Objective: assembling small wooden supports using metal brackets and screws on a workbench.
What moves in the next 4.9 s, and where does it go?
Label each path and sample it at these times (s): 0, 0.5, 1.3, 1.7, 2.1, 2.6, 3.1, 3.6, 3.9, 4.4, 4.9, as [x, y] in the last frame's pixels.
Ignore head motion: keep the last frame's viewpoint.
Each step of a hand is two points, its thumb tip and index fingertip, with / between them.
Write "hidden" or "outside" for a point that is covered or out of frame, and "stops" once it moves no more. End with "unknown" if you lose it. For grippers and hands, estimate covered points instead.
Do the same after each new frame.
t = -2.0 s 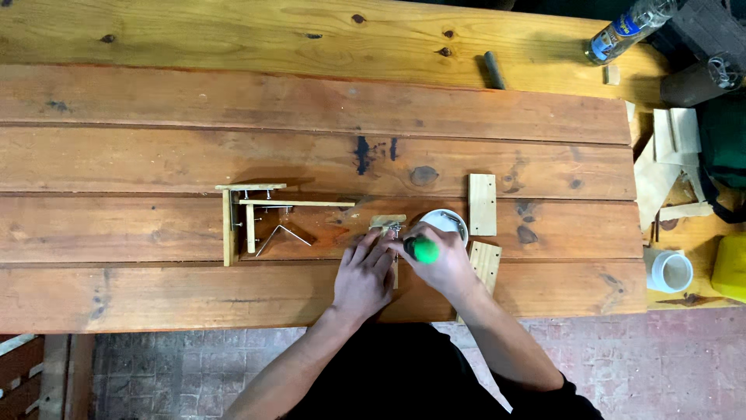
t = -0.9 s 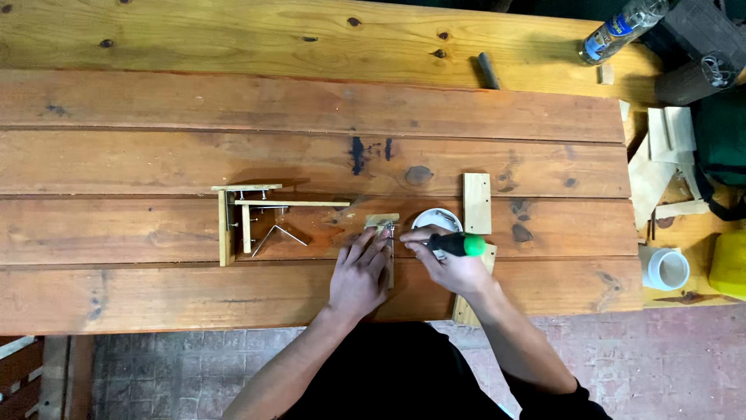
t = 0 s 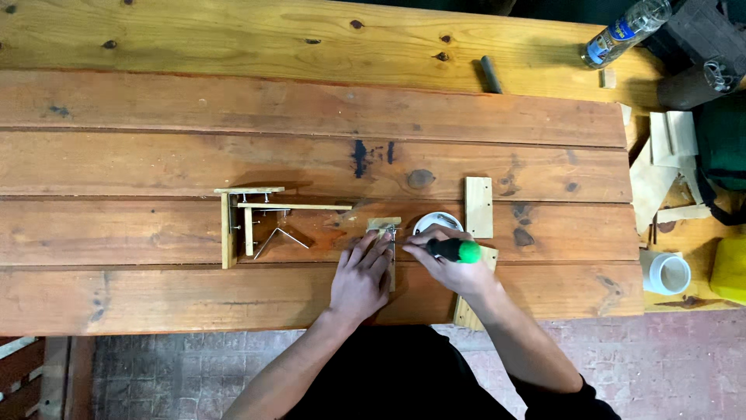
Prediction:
green and black screwdriver: [444, 249] [445, 244] [431, 252] [425, 251] [438, 242] [420, 252] [424, 240] [433, 207] [406, 222] stops
small wooden support with bracket: [387, 234] [388, 236] [386, 235] [386, 235] [387, 235] [387, 234] [386, 234] [386, 243] [386, 269] [383, 264] [354, 251]
left hand: [387, 266]/[392, 253] [387, 267]/[392, 253] [386, 267]/[392, 253] [386, 264]/[392, 252] [386, 266]/[392, 252] [387, 265]/[393, 253] [388, 264]/[392, 253] [380, 268]/[386, 254] [392, 235]/[396, 217] [377, 242]/[373, 232] [347, 278]/[335, 272]
right hand: [407, 247]/[411, 244] [403, 242]/[410, 238] [398, 243]/[403, 242] [395, 242]/[409, 245] [397, 241]/[404, 238] [396, 243]/[401, 248] [396, 239]/[401, 241] [413, 242]/[419, 239] [409, 262]/[415, 261] [396, 257]/[403, 248] [375, 257]/[380, 251]

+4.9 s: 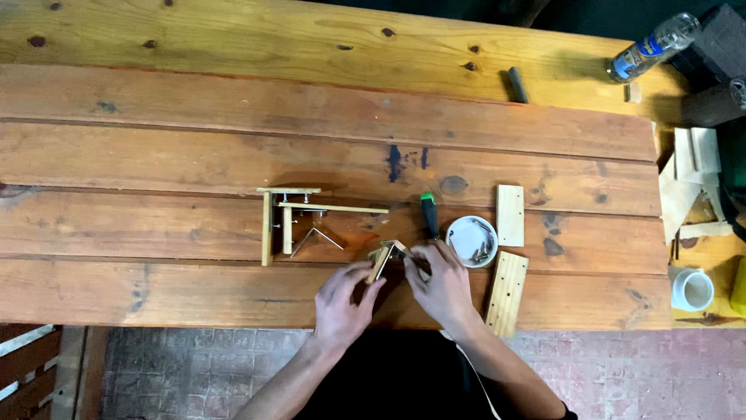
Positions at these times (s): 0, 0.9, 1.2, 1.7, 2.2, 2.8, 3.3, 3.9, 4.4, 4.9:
small wooden support with bracket: [389, 253] [243, 174] [245, 184] [255, 182] stops
long drilled wooden plank: [506, 294] [506, 294] [506, 294] [506, 294] [506, 294] [506, 294] [513, 312] [505, 292] [410, 272] [361, 263]
short drilled wooden plank: [511, 216] [511, 216] [511, 216] [511, 216] [511, 216] [535, 221] [555, 267] [549, 289] [440, 277] [365, 261]
left hand: [383, 279]/[372, 272] [242, 209]/[229, 190] [241, 215]/[230, 199] [236, 224]/[219, 201] [404, 255]/[405, 232] [526, 258]/[526, 225] [534, 302]/[525, 270] [513, 317]/[503, 286] [411, 307]/[400, 276] [366, 297]/[356, 268]
right hand: [409, 260]/[413, 254] [268, 166]/[266, 159] [267, 175]/[264, 172] [289, 182]/[282, 167] [430, 236]/[432, 223] [532, 243]/[541, 230] [542, 294]/[540, 278] [521, 312]/[522, 295] [430, 297]/[429, 276] [376, 288]/[377, 266]

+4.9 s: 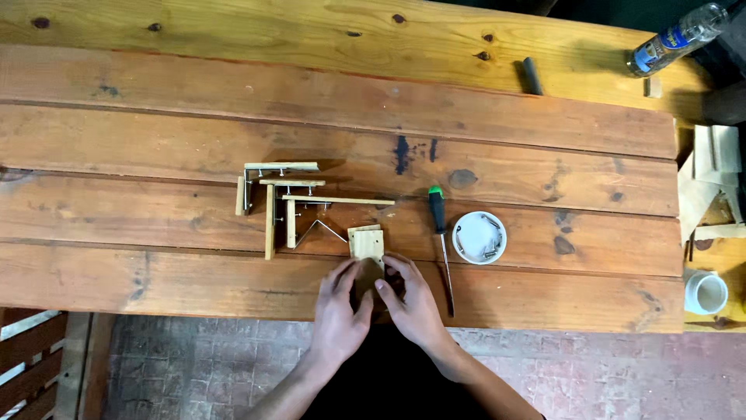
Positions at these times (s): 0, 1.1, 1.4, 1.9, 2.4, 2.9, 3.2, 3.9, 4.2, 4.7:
long drilled wooden plank: [365, 257] [384, 258] [384, 258] [384, 258] [388, 260] [405, 274] stops
short drilled wooden plank: [369, 255] [385, 249] [415, 250] [415, 250] [415, 250] [415, 250] [415, 250] [457, 255] [472, 263] [466, 194]
metal L-bracket: [319, 225] [317, 225] [343, 245] [417, 262] [413, 245] [397, 244] stops
left hand: [369, 291]/[359, 261] [348, 241]/[333, 254] [348, 267]/[344, 273] [402, 289]/[403, 304] [379, 265]/[375, 251] [403, 286]/[391, 255] stops
right hand: [380, 282]/[381, 260] [403, 274]/[412, 254] [413, 277]/[411, 271] [428, 276]/[422, 253] [416, 233]/[415, 227] [396, 228]/[395, 227] [392, 226]/[392, 225] [439, 281]/[431, 227] [438, 264]/[437, 243] [436, 225]/[440, 210]

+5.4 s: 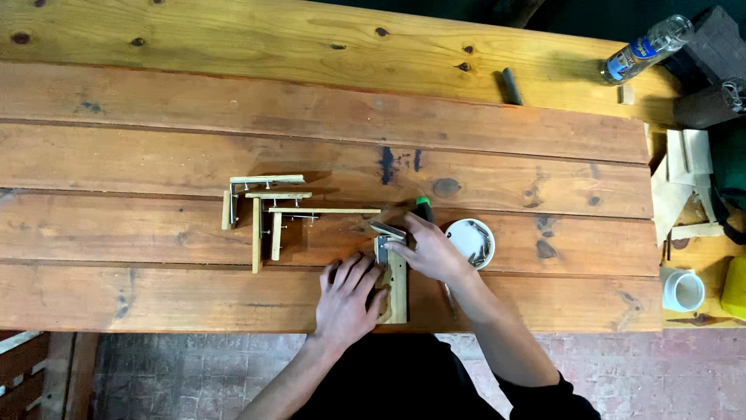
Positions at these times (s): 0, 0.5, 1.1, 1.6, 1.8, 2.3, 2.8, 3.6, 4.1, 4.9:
long drilled wooden plank: [394, 283] [393, 288] [393, 288] [393, 288] [393, 288] [399, 280] [398, 278] [409, 281] [420, 277] [425, 278]
short drilled wooden plank: [389, 231] [406, 233] [412, 230] [412, 226] [415, 211] [401, 202] [398, 198] stops
metal L-bracket: [382, 250] [392, 259] [394, 251] [393, 246] [399, 232] [392, 225] [385, 242] [400, 251] [406, 249] [408, 251]
left hand: [384, 288]/[383, 265] [378, 258]/[370, 238] [392, 262]/[396, 253] [383, 257]/[387, 246] [375, 265]/[371, 244] [389, 257]/[390, 242] [380, 268]/[387, 265] [399, 274]/[400, 271] [408, 275]/[407, 263] [411, 273]/[409, 261]
right hand: [385, 242]/[390, 226] [396, 245]/[397, 229] [402, 238]/[398, 228] [402, 232]/[400, 222] [406, 215]/[408, 205] [392, 207]/[402, 202] [396, 210]/[412, 178] [429, 257]/[427, 248] [465, 267]/[465, 259] [465, 265]/[464, 259]

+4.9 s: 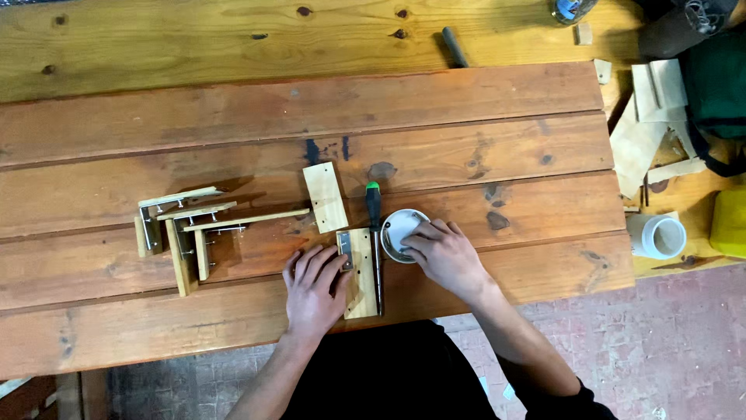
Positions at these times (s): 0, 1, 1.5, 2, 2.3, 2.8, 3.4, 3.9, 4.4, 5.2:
green and black screwdriver: [374, 228] [374, 228] [374, 228] [374, 228] [374, 228] [358, 236] [398, 270] [381, 274] [379, 261] [377, 257]
long drilled wooden plank: [359, 274] [349, 278] stops
left hand: [352, 269]/[346, 258] [340, 261]/[340, 248] [337, 263]/[341, 252] [338, 267]/[345, 253] [345, 259]/[344, 254] stops
right hand: [408, 251]/[407, 246] [367, 259]/[362, 255] [346, 260]/[344, 264] [351, 269]/[343, 268] [374, 269]/[375, 263] [370, 277]/[373, 271] [359, 264]/[358, 261] [351, 266]/[354, 264] [344, 262]/[353, 256] [349, 265]/[355, 255]

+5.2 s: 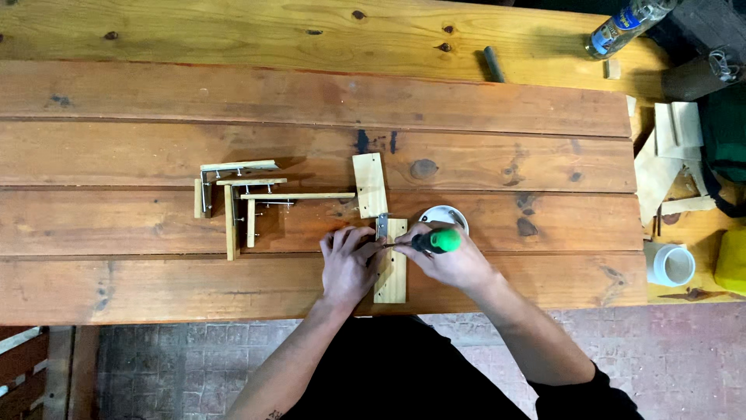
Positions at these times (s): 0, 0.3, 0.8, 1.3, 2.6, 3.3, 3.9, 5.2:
green and black screwdriver: [430, 241] [431, 243] [435, 240] [412, 269] [419, 212] [417, 223] stops
left hand: [382, 251]/[384, 244] [383, 250]/[384, 244] [385, 250]/[385, 244] [383, 252]/[383, 244] [384, 253]/[384, 245] [391, 248]/[389, 247] [378, 243]/[379, 241] [380, 231]/[381, 225]
right hand: [398, 248]/[404, 240] [396, 247]/[405, 243] [396, 241]/[397, 234] [395, 261]/[398, 266] [410, 250]/[417, 243] [442, 248]/[435, 247] [435, 234]/[428, 232] [398, 235]/[389, 233]

